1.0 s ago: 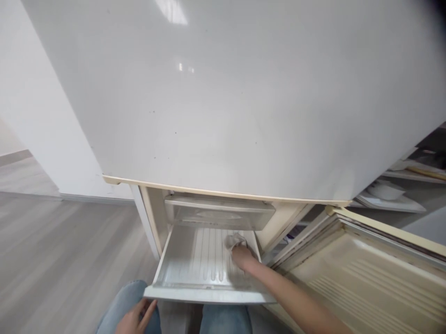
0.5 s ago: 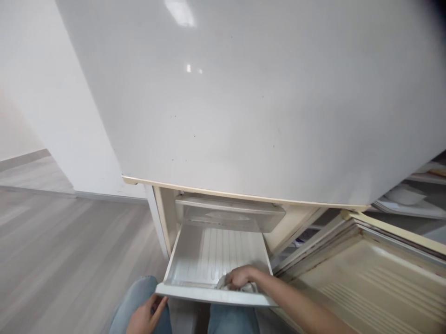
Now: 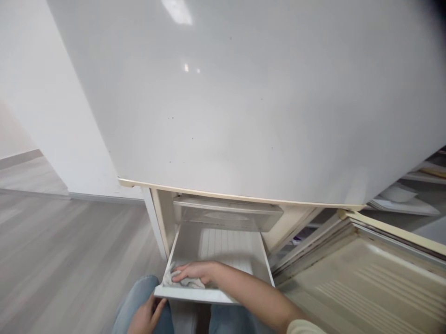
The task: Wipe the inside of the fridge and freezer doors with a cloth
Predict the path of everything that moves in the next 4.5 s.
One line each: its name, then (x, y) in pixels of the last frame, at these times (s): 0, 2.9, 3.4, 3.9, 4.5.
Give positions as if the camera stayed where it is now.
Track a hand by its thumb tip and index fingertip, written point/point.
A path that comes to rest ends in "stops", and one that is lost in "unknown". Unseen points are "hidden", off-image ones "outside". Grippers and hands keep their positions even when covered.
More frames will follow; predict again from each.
white cleaning cloth: (178, 278) (262, 288) (267, 284) (257, 263) (260, 249)
clear plastic freezer drawer: (217, 263) (212, 269) (214, 266) (213, 251) (211, 243)
right hand: (173, 287)/(168, 284) (267, 313)/(262, 300) (269, 305)/(268, 294) (262, 281)/(259, 272) (261, 260)/(266, 252)

